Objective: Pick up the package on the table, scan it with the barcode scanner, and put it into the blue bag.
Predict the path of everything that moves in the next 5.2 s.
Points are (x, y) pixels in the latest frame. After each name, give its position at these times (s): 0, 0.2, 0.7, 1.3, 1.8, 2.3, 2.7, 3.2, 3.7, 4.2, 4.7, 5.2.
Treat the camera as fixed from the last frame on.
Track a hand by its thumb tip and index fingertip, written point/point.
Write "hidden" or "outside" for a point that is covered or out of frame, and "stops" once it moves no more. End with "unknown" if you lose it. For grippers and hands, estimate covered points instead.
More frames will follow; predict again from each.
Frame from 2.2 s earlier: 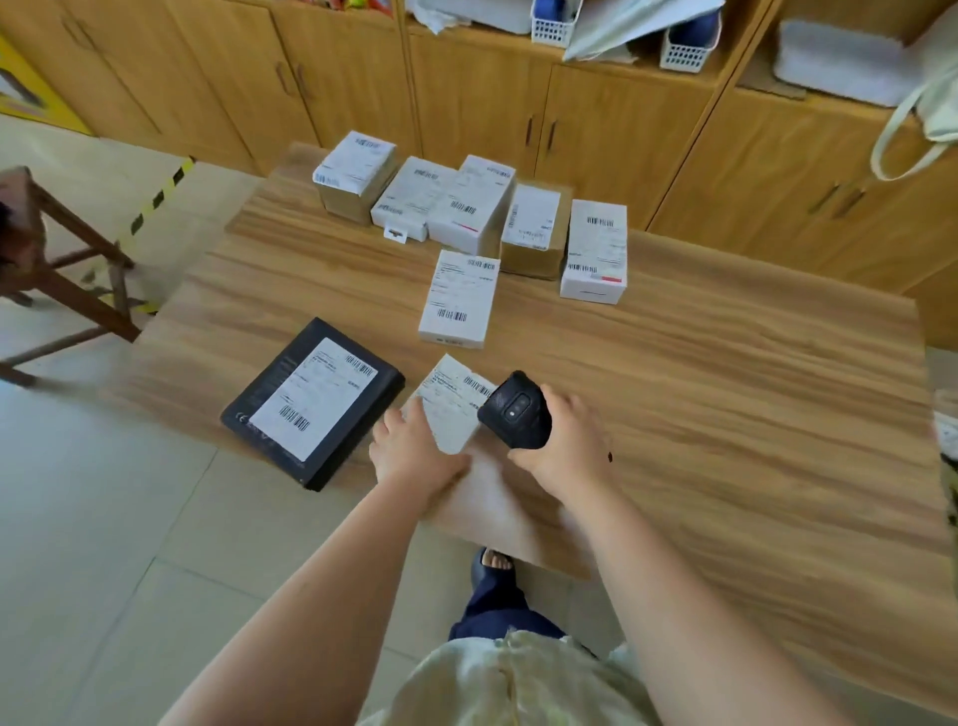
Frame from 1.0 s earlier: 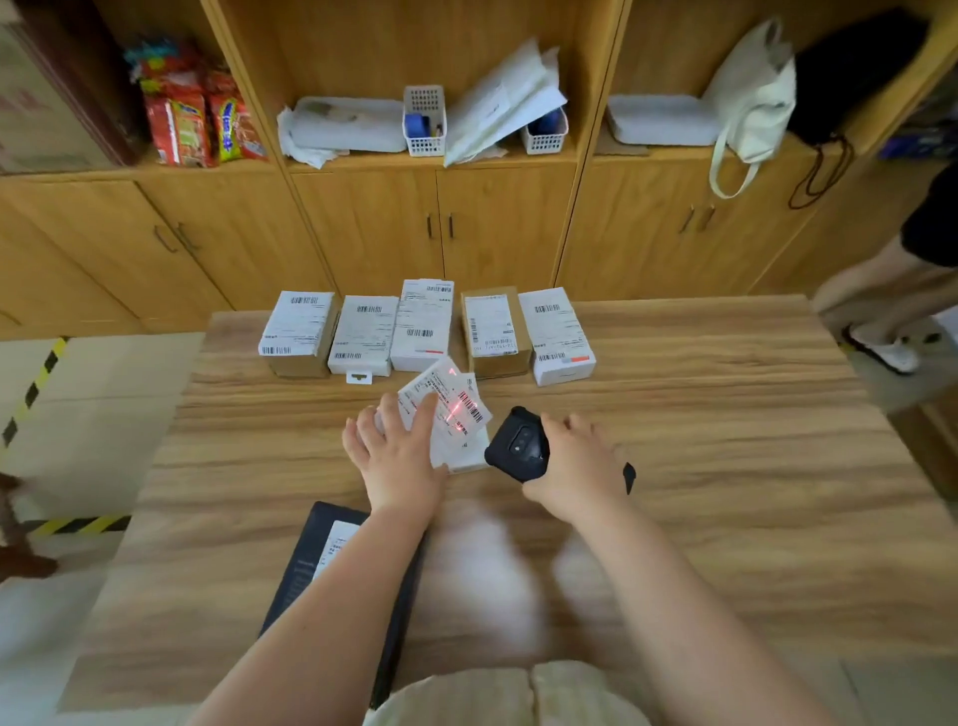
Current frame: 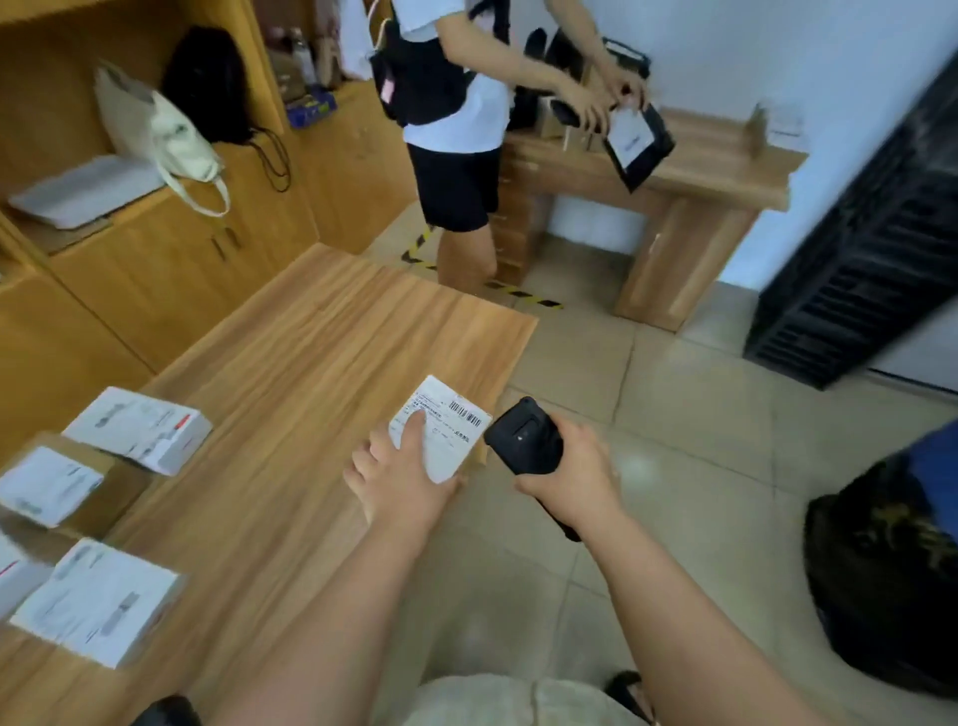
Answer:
black handheld barcode scanner: (525, 439) (690, 433) outside outside outside outside outside outside outside outside (843, 595) outside
small white labeled box: (440, 427) (611, 408) outside outside outside outside outside outside hidden hidden hidden hidden
left hand: (466, 469)/(413, 408) (620, 459)/(574, 387) outside outside outside outside outside outside outside outside (772, 671)/(697, 671) outside
right hand: (513, 483)/(532, 427) (680, 472)/(707, 412) outside outside outside outside outside outside outside outside (882, 641)/(814, 530) outside/(494, 684)

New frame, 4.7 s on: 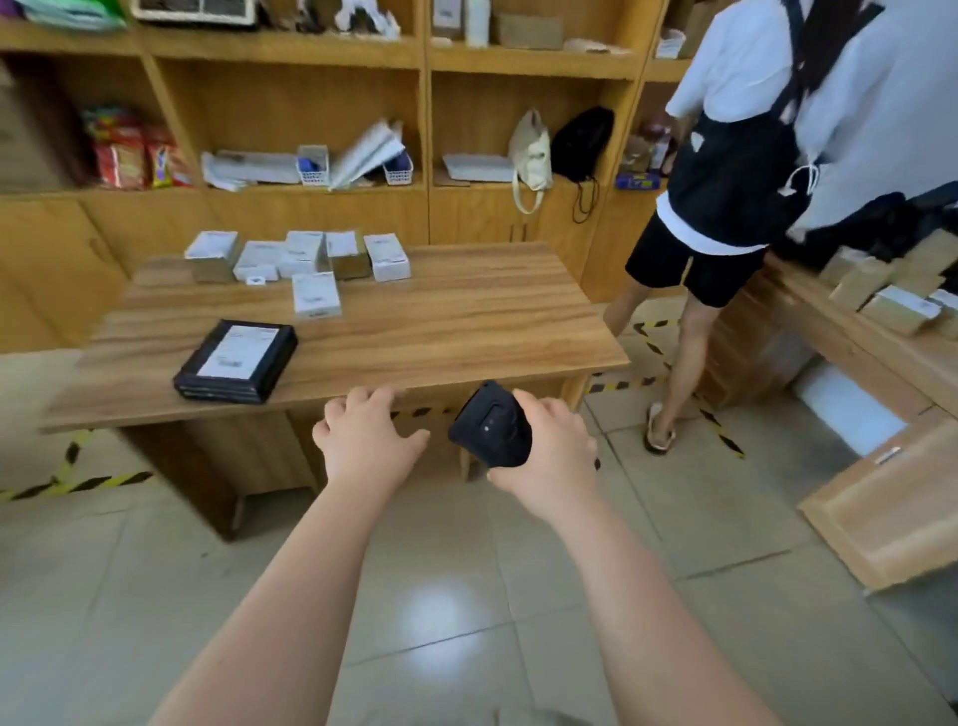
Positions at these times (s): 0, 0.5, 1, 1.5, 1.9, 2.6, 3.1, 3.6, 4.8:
black handheld barcode scanner: (491, 425) (330, 366) (269, 303) (266, 317) (279, 307) (274, 326) (287, 327) (269, 274) (304, 255)
flat black box with white label: (237, 359) (237, 359) (237, 359) (240, 355) (259, 346) (261, 347) (272, 344) (213, 282) (259, 241)
left hand: (427, 423)/(399, 384) (268, 387)/(229, 362) (245, 331)/(195, 315) (249, 353)/(188, 343) (252, 347)/(223, 323) (242, 339)/(220, 344) (238, 337)/(231, 344) (181, 301)/(179, 295) (243, 259)/(237, 259)
right hand: (489, 468)/(511, 387) (330, 395)/(343, 332) (274, 321)/(275, 290) (261, 333)/(277, 308) (268, 322)/(297, 298) (254, 339)/(291, 323) (261, 337)/(302, 325) (248, 292)/(276, 272) (287, 273)/(317, 250)

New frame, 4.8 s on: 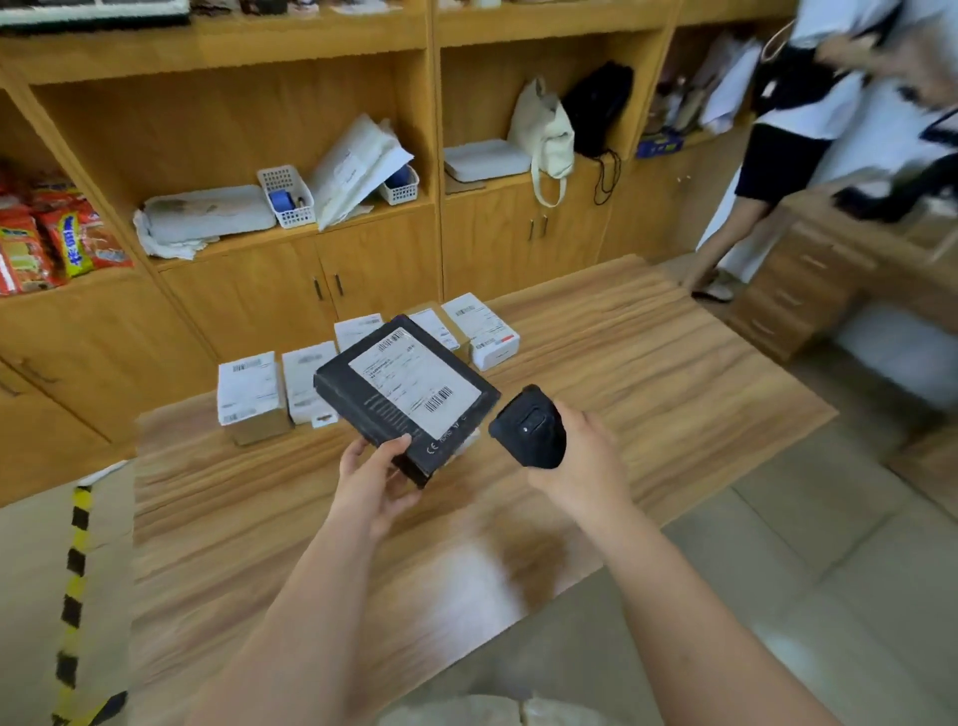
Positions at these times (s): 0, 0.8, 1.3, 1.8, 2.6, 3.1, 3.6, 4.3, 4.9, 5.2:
black handheld barcode scanner: (528, 428) outside outside outside outside outside outside outside outside outside
flat black box with white label: (406, 395) outside outside outside outside outside outside outside hidden hidden
left hand: (411, 445)/(380, 434) outside outside outside outside outside outside outside outside outside
right hand: (524, 473)/(538, 410) outside outside outside outside outside outside unknown

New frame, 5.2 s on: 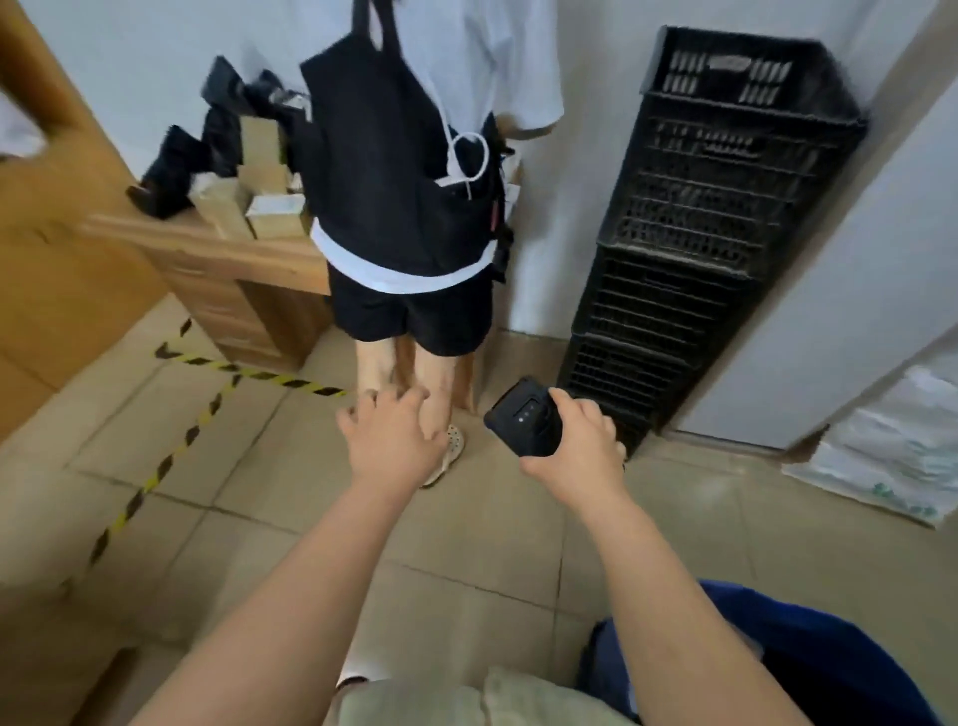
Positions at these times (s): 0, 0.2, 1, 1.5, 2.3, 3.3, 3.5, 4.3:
black handheld barcode scanner: (524, 418) (376, 406) outside outside outside hidden hidden hidden
left hand: (440, 426)/(425, 393) (280, 432)/(253, 398) outside outside unknown
right hand: (522, 456)/(548, 386) (376, 447)/(392, 376) outside outside outside unknown

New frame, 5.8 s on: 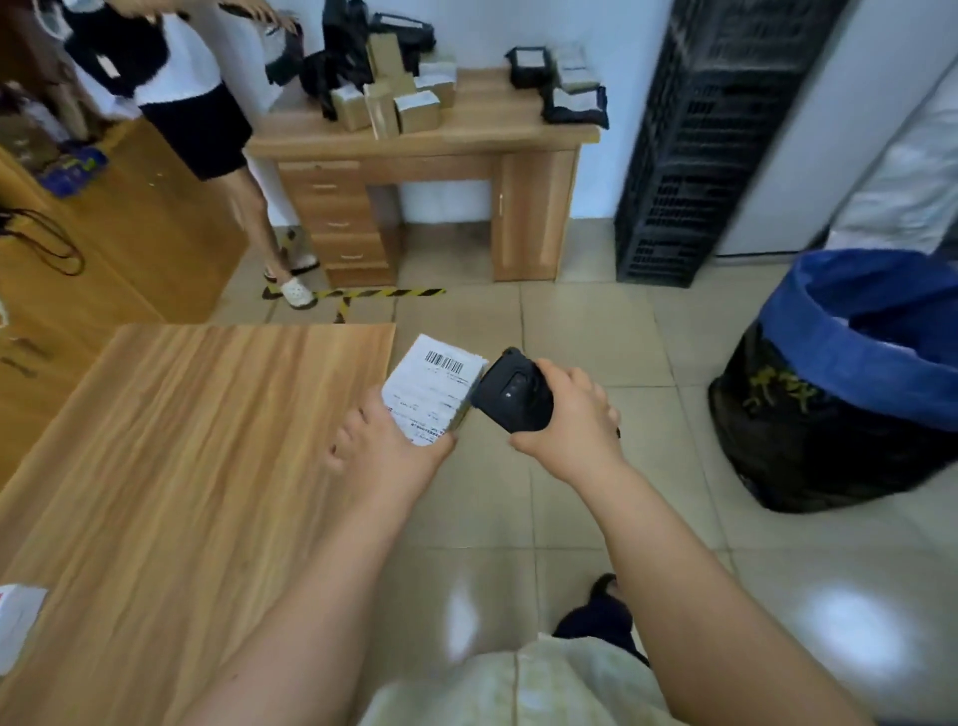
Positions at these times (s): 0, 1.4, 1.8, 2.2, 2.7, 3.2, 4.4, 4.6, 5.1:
black handheld barcode scanner: (512, 392) outside outside outside outside outside (776, 181) (739, 225) (580, 436)
brown cardboard box with white label: (433, 389) outside outside (936, 286) (933, 288) outside hidden hidden hidden
left hand: (456, 431)/(377, 391) (941, 197)/(920, 149) outside (910, 312)/(912, 280) (923, 299)/(940, 279) outside (744, 220)/(711, 202) (709, 278)/(673, 271) (542, 593)/(467, 665)
right hand: (513, 432)/(531, 362) outside outside (952, 308)/outside outside outside (798, 201)/(762, 150) (763, 243)/(716, 194) (625, 460)/(536, 390)

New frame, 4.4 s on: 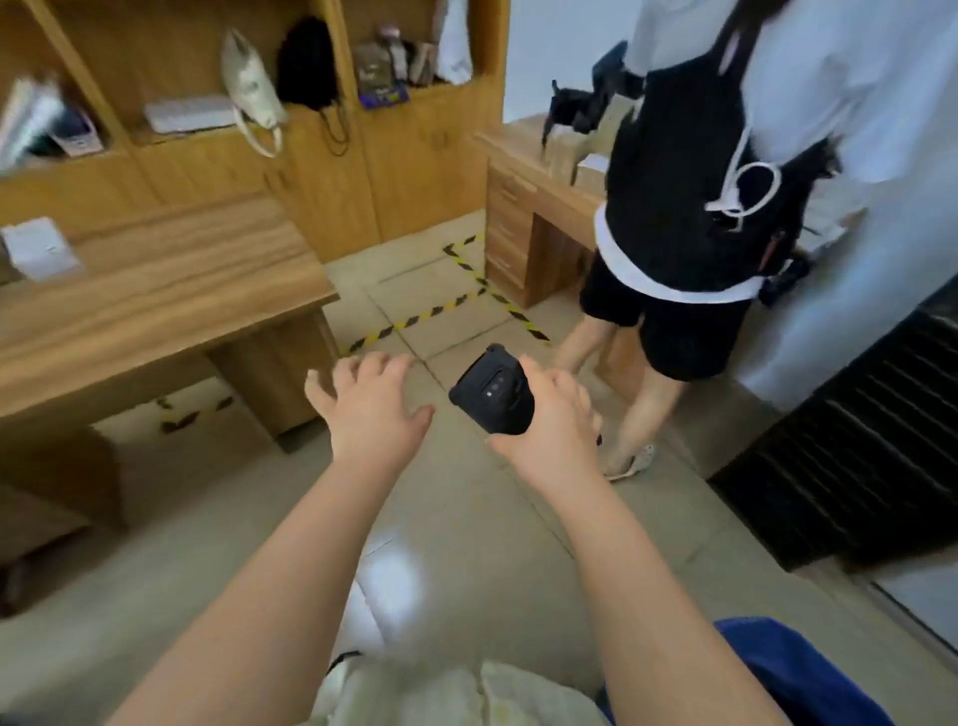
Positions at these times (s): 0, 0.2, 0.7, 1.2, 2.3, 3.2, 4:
black handheld barcode scanner: (493, 391) (368, 381) outside outside outside outside outside
left hand: (431, 398)/(411, 351) (289, 393)/(256, 354) outside outside outside outside outside
right hand: (492, 431)/(521, 352) (370, 417)/(388, 339) outside/(3, 304) outside outside outside outside

